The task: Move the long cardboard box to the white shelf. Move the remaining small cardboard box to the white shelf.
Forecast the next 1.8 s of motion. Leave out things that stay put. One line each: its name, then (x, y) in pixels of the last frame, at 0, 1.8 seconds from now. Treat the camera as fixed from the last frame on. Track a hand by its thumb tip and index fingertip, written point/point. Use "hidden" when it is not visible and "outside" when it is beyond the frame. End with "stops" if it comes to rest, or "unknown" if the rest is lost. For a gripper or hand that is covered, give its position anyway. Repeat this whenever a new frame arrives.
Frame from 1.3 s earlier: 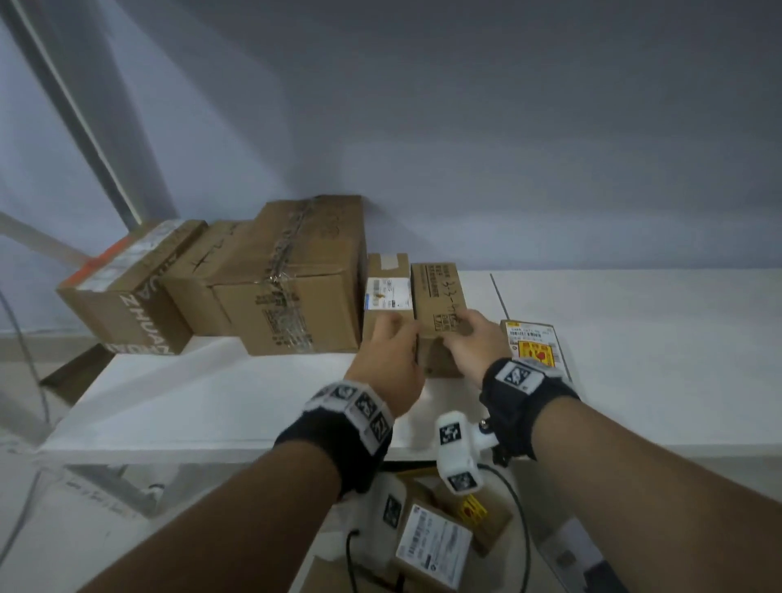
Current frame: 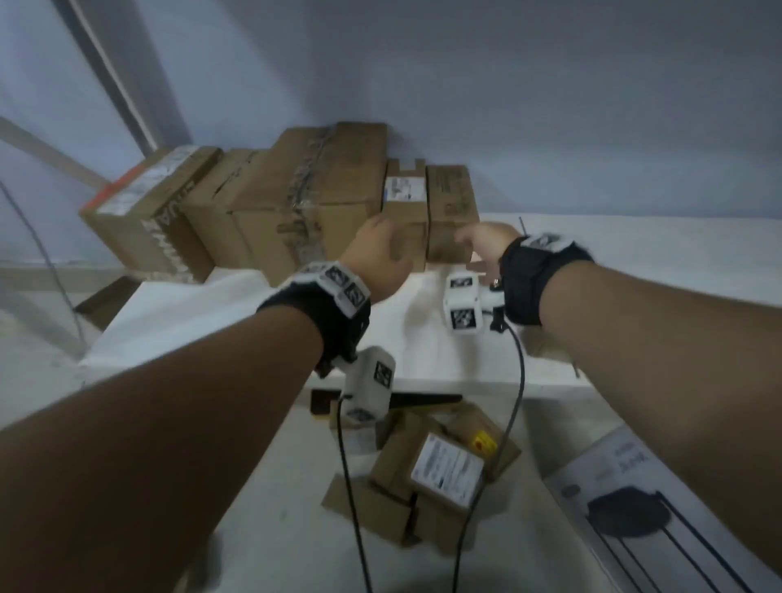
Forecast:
left hand: (404, 260)/(401, 236) (221, 539)/(222, 537)
right hand: (456, 240)/(457, 239) (351, 454)/(349, 459)

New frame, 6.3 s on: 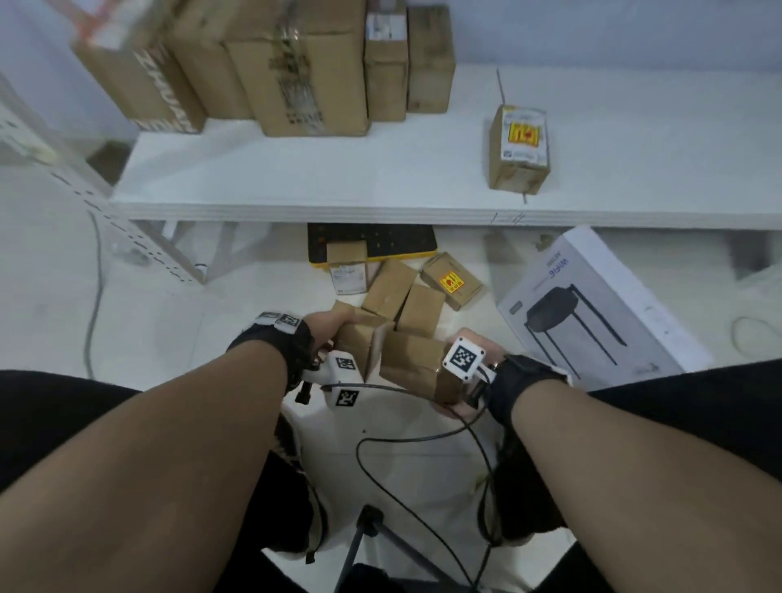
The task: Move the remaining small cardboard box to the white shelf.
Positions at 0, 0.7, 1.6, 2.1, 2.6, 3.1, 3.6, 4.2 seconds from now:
small cardboard box marked 4-2-309: (358, 341) (399, 176) (407, 132) (394, 123) (412, 64) (406, 113) (408, 90) (442, 69)
long cardboard box marked 4-4-402: (418, 364) (454, 168) (471, 129) (440, 134) (450, 114) (449, 140) (456, 106) (488, 112)
left hand: (359, 317)/(354, 337) (397, 160)/(394, 183) (381, 116)/(392, 146) (403, 112)/(380, 142) (423, 116)/(394, 83) (414, 111)/(387, 111) (420, 97)/(408, 88) (424, 106)/(414, 86)
right hand: (452, 342)/(447, 345) (458, 160)/(462, 183) (447, 128)/(468, 145) (428, 120)/(454, 139) (449, 124)/(454, 113) (438, 120)/(458, 123) (469, 95)/(467, 102) (508, 81)/(475, 103)

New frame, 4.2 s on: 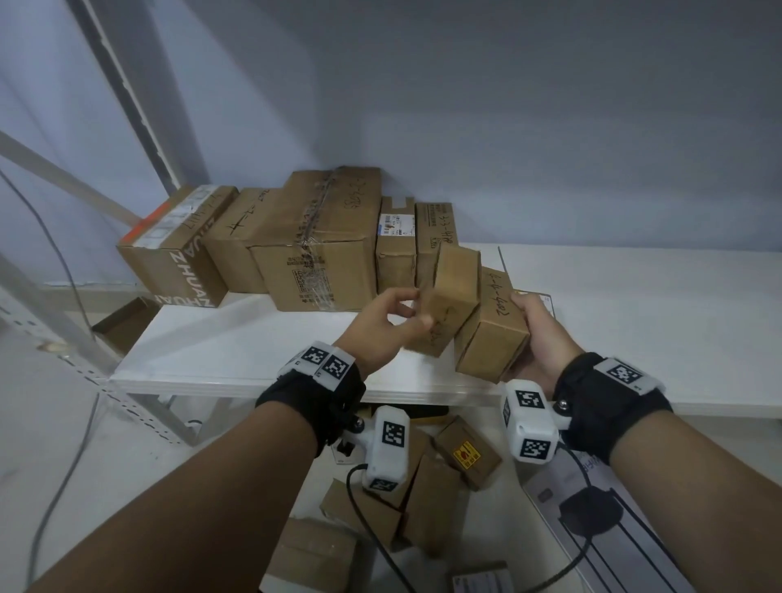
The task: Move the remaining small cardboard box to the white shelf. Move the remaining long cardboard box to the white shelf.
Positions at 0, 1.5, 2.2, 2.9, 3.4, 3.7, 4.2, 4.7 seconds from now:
small cardboard box marked 4-2-309: (445, 297) (449, 337) (484, 282) (470, 244) stops
long cardboard box marked 4-4-402: (494, 324) (488, 339) (519, 286) (500, 245) stops
left hand: (429, 316)/(419, 294) (458, 349)/(441, 338) (486, 296)/(485, 286) (493, 286)/(488, 259) (471, 309)/(481, 309) (436, 397)/(453, 406) (350, 490)/(351, 494) (398, 466)/(370, 478)
right hand: (511, 297)/(480, 310) (497, 355)/(496, 341) (517, 300)/(516, 292) (510, 270)/(503, 260) (535, 284)/(533, 283) (488, 379)/(489, 383) (452, 514)/(460, 519) (445, 522)/(440, 533)

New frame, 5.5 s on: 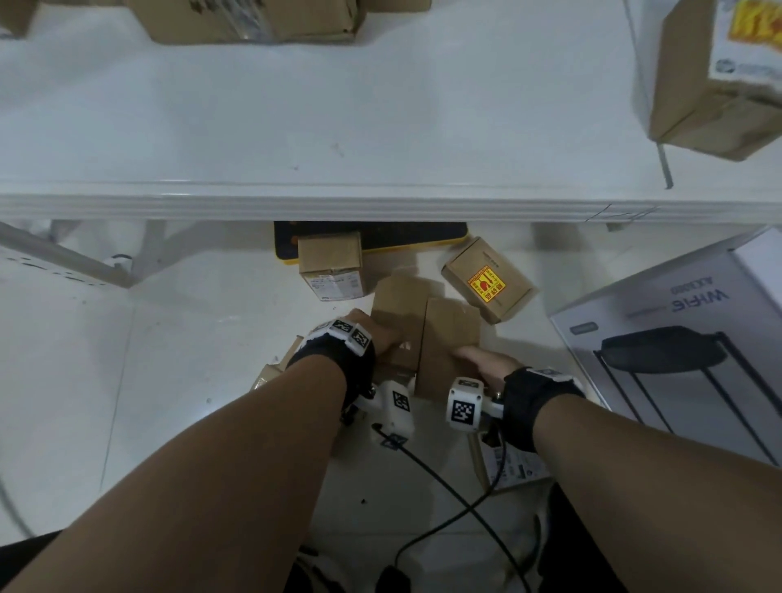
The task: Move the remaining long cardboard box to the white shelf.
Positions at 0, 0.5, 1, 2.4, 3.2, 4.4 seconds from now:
small cardboard box marked 4-2-1504: (400, 320) (410, 312) (445, 264) outside outside outside
long cardboard box marked 4-3-309: (447, 346) (477, 337) (540, 260) outside outside outside
left hand: (409, 330)/(372, 331) (419, 311)/(397, 315) (509, 352)/(450, 280) outside outside outside
right hand: (440, 347)/(454, 365) (499, 342)/(494, 357) (617, 290)/(580, 274) outside outside outside

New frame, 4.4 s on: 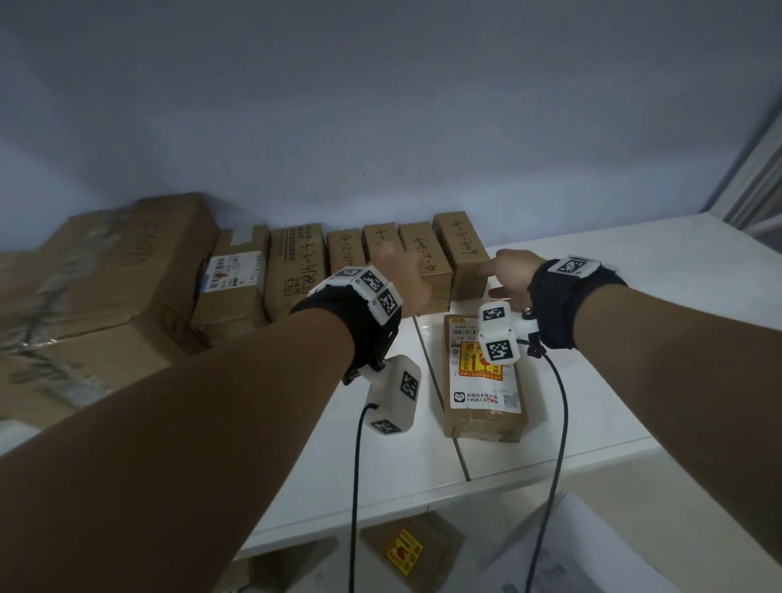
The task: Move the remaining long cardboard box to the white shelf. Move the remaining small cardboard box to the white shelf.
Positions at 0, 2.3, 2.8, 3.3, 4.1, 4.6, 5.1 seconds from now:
long cardboard box marked 4-3-309: (462, 253) hidden hidden hidden hidden (460, 237) (460, 237)

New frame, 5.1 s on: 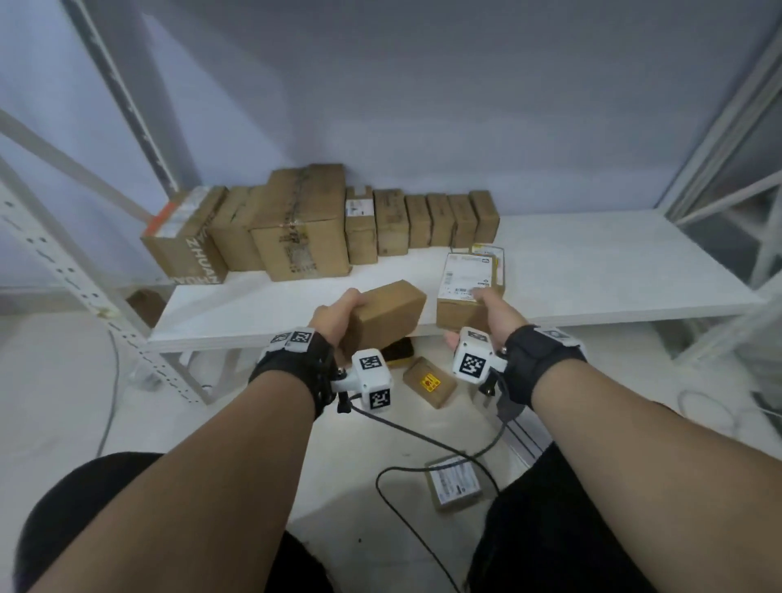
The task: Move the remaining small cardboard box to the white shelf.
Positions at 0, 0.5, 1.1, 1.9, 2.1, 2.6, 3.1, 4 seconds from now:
small box with yellow-cornered shipping label: (385, 315) (412, 255) (394, 250) (411, 240) (436, 224) (489, 195) (497, 213) (481, 207)
long box with white shipping label: (466, 289) (471, 238) (459, 226) (467, 222) (503, 212) (556, 197) (572, 219) (509, 207)
left hand: (372, 292)/(362, 315) (393, 246)/(407, 281) (398, 257)/(393, 259) (403, 243)/(406, 246) (433, 223)/(432, 231) (488, 193)/(481, 204) (494, 210)/(488, 216) (478, 204)/(476, 209)
right hand: (464, 289)/(468, 306) (468, 248)/(465, 256) (462, 237)/(462, 246) (475, 234)/(480, 243) (514, 219)/(506, 231) (565, 202)/(555, 214) (584, 224)/(576, 236) (518, 223)/(531, 217)

